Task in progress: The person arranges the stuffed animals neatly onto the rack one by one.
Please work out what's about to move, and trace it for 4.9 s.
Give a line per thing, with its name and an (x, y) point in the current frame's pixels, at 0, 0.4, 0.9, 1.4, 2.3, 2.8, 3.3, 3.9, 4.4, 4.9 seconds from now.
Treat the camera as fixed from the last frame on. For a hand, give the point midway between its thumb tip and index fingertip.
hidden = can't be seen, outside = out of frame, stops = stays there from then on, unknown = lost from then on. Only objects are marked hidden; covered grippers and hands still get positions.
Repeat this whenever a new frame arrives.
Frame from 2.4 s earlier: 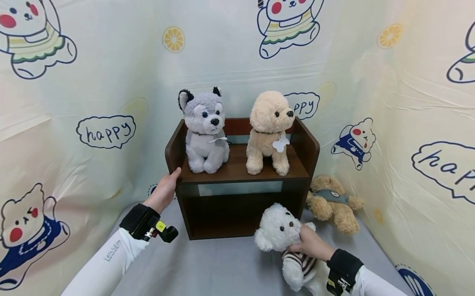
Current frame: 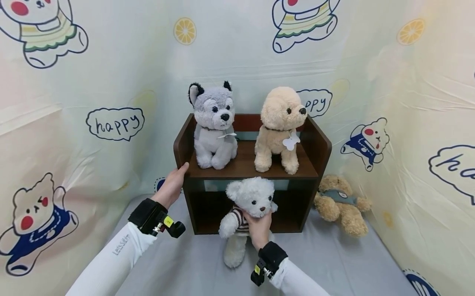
white teddy bear in striped shirt: (246, 220) (243, 218) (237, 215) (232, 212) (224, 203) stops
right hand: (244, 203) (243, 201) (237, 200) (231, 196) (226, 183) (222, 185) (221, 197) (218, 207) (212, 220) (207, 226)

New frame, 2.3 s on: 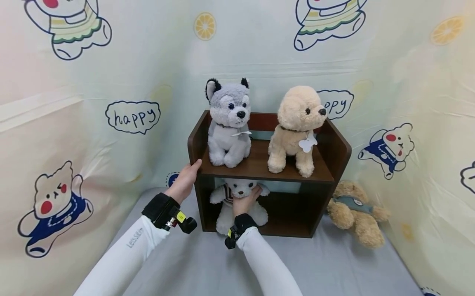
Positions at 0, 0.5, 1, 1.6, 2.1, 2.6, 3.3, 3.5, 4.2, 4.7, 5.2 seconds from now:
right hand: (237, 182) (233, 184) (231, 196) (228, 205) (222, 218) (216, 224) (215, 216) (217, 219) (224, 224) (234, 233) (248, 244)

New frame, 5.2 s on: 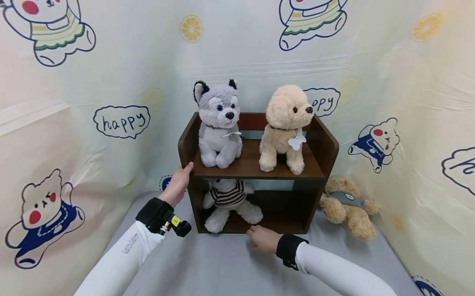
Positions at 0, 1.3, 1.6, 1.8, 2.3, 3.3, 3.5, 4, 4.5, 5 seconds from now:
right hand: (243, 244) (282, 250) (287, 249) (293, 247) (304, 242) (322, 217) (327, 215) (335, 211) (344, 210) (354, 209)

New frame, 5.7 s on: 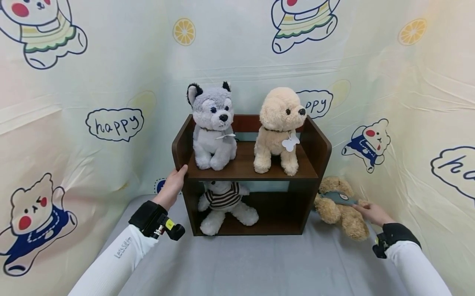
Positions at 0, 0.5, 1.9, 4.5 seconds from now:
brown teddy bear in blue shirt: (341, 205) (341, 205) (337, 210) (334, 221)
right hand: (353, 208) (354, 214) (343, 233) (337, 230)

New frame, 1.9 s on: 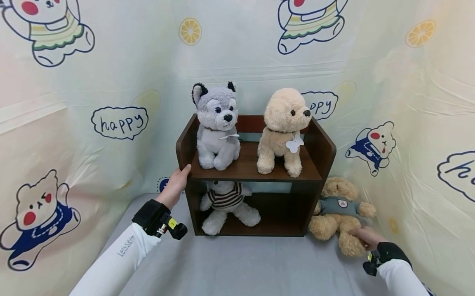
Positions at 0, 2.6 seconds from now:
brown teddy bear in blue shirt: (340, 213) (337, 224)

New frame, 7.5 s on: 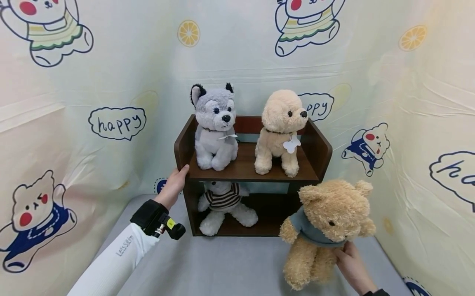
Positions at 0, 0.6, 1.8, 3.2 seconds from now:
brown teddy bear in blue shirt: (321, 233) (299, 235) (283, 222) (276, 211)
right hand: (327, 239) (306, 238) (292, 223) (284, 212)

